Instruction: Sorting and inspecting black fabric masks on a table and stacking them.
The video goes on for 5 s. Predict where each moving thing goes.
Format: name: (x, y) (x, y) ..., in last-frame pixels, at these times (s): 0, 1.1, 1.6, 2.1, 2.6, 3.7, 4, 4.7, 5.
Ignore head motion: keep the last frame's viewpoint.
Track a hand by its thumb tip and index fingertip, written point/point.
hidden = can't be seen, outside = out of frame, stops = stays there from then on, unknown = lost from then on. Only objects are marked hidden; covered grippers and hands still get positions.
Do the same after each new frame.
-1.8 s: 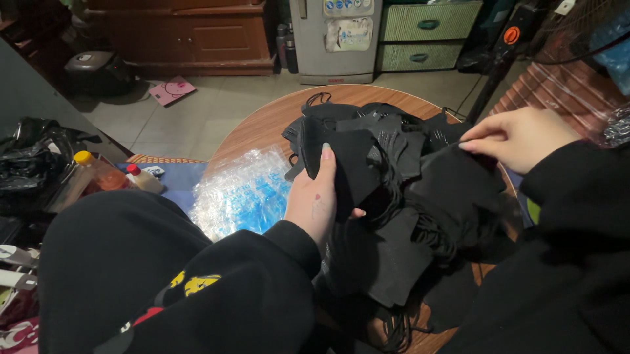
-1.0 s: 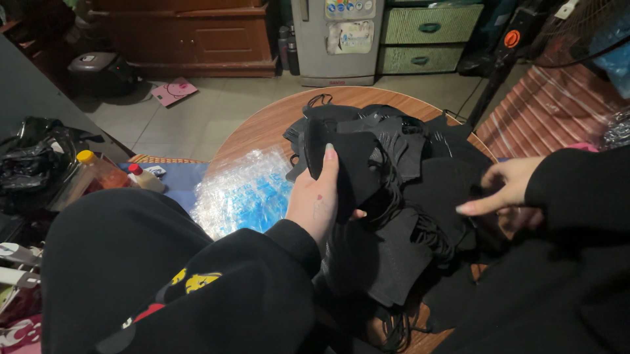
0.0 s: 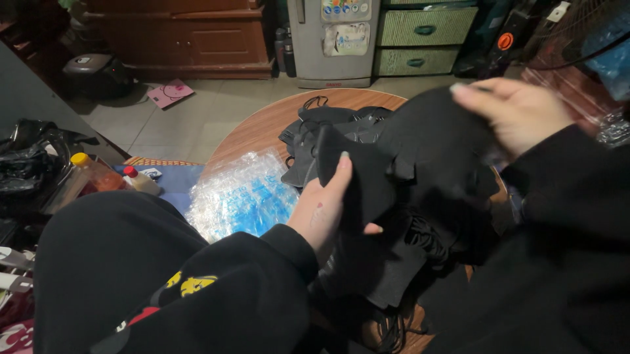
stack of black masks: (361, 181) (338, 169) (368, 195) (379, 195) (374, 186) (321, 165) (293, 159) (306, 168) (351, 181)
black fabric mask: (435, 138) (385, 171) (377, 189) (381, 192) hidden hidden hidden hidden hidden
black fabric mask: hidden hidden hidden hidden hidden hidden hidden (407, 157) (421, 149)
left hand: (350, 151)/(373, 180) (369, 154)/(372, 176) (404, 163)/(394, 188) (409, 180)/(400, 205) (385, 197)/(377, 205) (298, 137)/(314, 176) (259, 135)/(291, 170) (273, 142)/(314, 163) (322, 149)/(358, 184)
right hand: (457, 91)/(457, 94) (396, 150)/(398, 126) (376, 157)/(374, 136) (374, 156)/(370, 137) (367, 159)/(368, 132) (379, 152)/(378, 154) (358, 183)/(384, 152) (433, 151)/(439, 145) (445, 130)/(460, 156)

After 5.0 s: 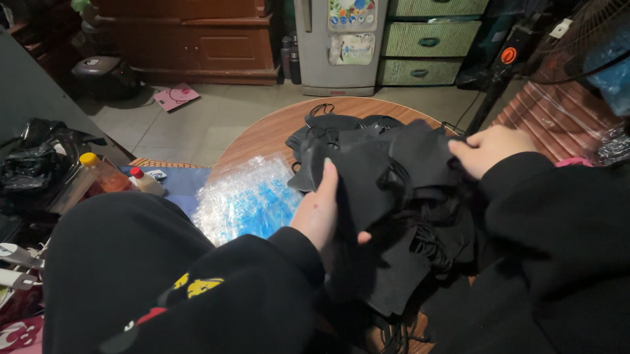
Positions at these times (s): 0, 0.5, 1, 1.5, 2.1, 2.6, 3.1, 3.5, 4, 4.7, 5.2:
stack of black masks: (358, 187) (362, 190) (364, 190) (373, 190) (373, 185) (368, 187) (360, 175) (349, 172) (386, 205) (379, 203) (351, 187)
black fabric mask: (425, 157) (413, 112) (374, 180) (377, 186) hidden hidden hidden hidden hidden hidden hidden
black fabric mask: hidden hidden hidden hidden hidden hidden hidden hidden (408, 157) (424, 145) (392, 177)
left hand: (331, 154)/(365, 190) (336, 153)/(374, 184) (379, 152)/(376, 178) (400, 166)/(385, 178) (388, 175)/(383, 195) (378, 193)/(374, 213) (348, 149)/(355, 189) (331, 137)/(335, 181) (348, 161)/(360, 204) (362, 168)/(386, 218) (360, 163)/(382, 200)
right hand: (450, 139)/(464, 165) (448, 112)/(452, 98) (388, 162)/(385, 137) (389, 164)/(384, 139) (379, 163)/(376, 137) (364, 189)/(345, 164) (381, 182)/(379, 130) (397, 170)/(399, 152) (401, 174)/(423, 142) (445, 123)/(452, 135) (397, 161)/(408, 138)

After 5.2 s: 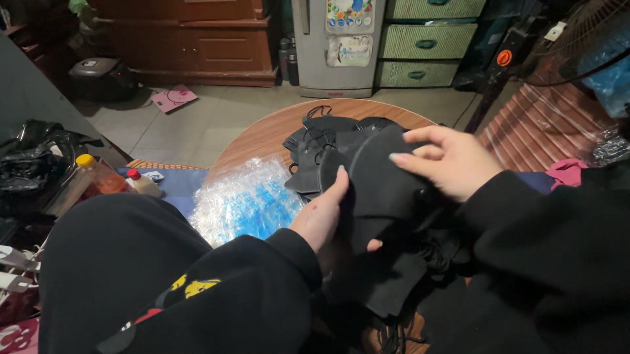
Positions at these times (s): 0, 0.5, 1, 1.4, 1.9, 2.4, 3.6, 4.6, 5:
stack of black masks: (346, 189) (373, 199) (380, 203) (377, 201) (364, 189) (349, 180) (385, 211) (367, 206) (355, 192)
black fabric mask: (388, 179) (379, 196) (382, 201) hidden hidden hidden hidden hidden hidden
black fabric mask: hidden hidden hidden hidden hidden hidden (406, 161) (428, 124) (382, 189)
left hand: (355, 165)/(377, 202) (385, 172)/(386, 200) (405, 187)/(395, 213) (377, 191)/(385, 217) (378, 188)/(379, 220) (346, 163)/(339, 195) (385, 189)/(381, 225) (358, 172)/(376, 202) (354, 165)/(375, 198)
right hand: (393, 163)/(404, 139) (380, 164)/(369, 148) (379, 161)/(368, 150) (371, 173)/(363, 127) (363, 190)/(347, 160) (394, 204)/(386, 175) (398, 183)/(419, 150) (459, 101)/(460, 103) (383, 162)/(384, 141)

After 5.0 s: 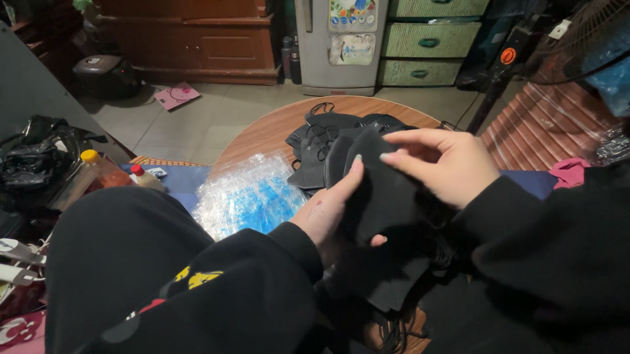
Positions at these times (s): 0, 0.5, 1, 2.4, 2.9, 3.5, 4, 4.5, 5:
stack of black masks: (358, 187) (377, 198) (381, 198) (372, 185) (392, 205) (389, 205) (379, 208) (368, 208) (350, 190)
black fabric mask: (386, 185) (384, 196) (384, 198) hidden hidden hidden hidden hidden hidden
black fabric mask: hidden hidden hidden hidden (412, 158) (413, 155) (411, 143) (399, 159) (383, 185)
left hand: (358, 160)/(378, 194) (370, 168)/(378, 198) (377, 175)/(378, 205) (356, 158)/(382, 180) (400, 186)/(394, 211) (394, 182)/(397, 216) (375, 172)/(399, 210) (344, 161)/(377, 178) (360, 155)/(378, 181)
right hand: (387, 158)/(388, 137) (378, 168)/(375, 148) (378, 167)/(378, 147) (417, 176)/(406, 160) (405, 182)/(417, 148) (403, 176)/(437, 135) (431, 123)/(443, 120) (414, 136)/(419, 126) (385, 161)/(389, 141)

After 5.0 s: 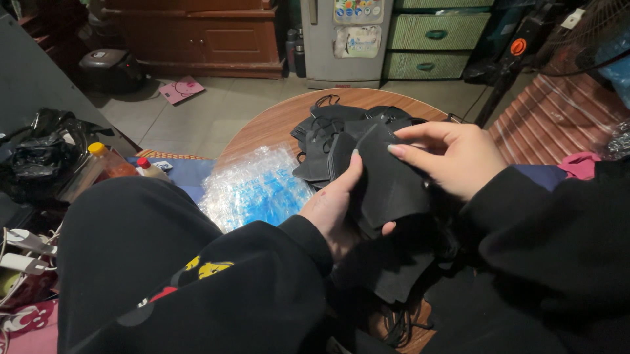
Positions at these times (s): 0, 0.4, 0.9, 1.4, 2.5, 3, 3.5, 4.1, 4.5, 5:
stack of black masks: (356, 182) (374, 189) (385, 192) (388, 194) (382, 183) (393, 187) (388, 185) (381, 177) stops
black fabric mask: (390, 177) (391, 183) (391, 189) (391, 192) hidden hidden hidden hidden hidden hidden
left hand: (367, 146)/(385, 173) (385, 153)/(391, 179) (398, 168)/(394, 189) (410, 172)/(397, 191) (424, 201)/(414, 216) (403, 175)/(402, 199) (385, 174)/(388, 190) (389, 200)/(382, 201) (396, 198)/(387, 206) (390, 199)/(386, 210)
right hand: (392, 152)/(397, 132) (395, 155)/(392, 138) (391, 162)/(384, 144) (389, 168)/(382, 148) (375, 183)/(363, 149) (409, 206)/(395, 158) (403, 178)/(397, 140) (360, 175)/(369, 153) (360, 170)/(367, 146) (361, 171)/(366, 146)

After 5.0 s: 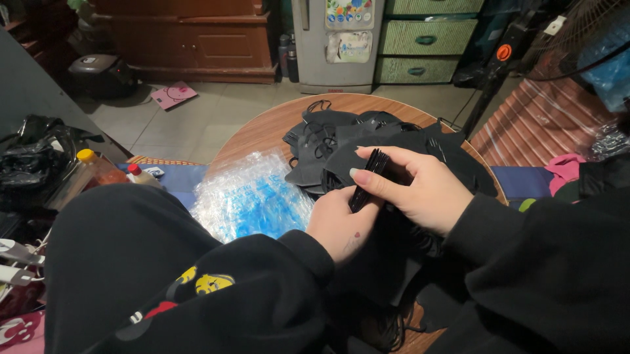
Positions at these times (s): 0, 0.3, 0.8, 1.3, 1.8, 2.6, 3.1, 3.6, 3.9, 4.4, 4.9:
stack of black masks: (368, 178) (369, 178) (370, 178) (371, 178) (371, 178) (379, 203) (365, 199) (350, 186) (372, 197) (376, 200) (377, 199)
black fabric mask: hidden hidden hidden hidden hidden (406, 153) (414, 137) (384, 183) (380, 192) (382, 199) hidden
left hand: (378, 202)/(375, 213) (379, 202)/(376, 212) (380, 200)/(376, 211) (379, 198)/(374, 212) (379, 200)/(376, 214) (388, 175)/(378, 211) (363, 166)/(380, 198) (362, 156)/(402, 182) (379, 168)/(406, 193) (402, 181)/(393, 200) (402, 182)/(394, 205)
right hand: (349, 175)/(354, 150) (351, 175)/(355, 151) (350, 178)/(354, 152) (351, 177)/(355, 153) (353, 179)/(356, 152) (398, 176)/(426, 147) (434, 125)/(446, 121) (396, 158)/(392, 137) (386, 173)/(383, 148) (386, 177)/(378, 152) (384, 183)/(366, 138)

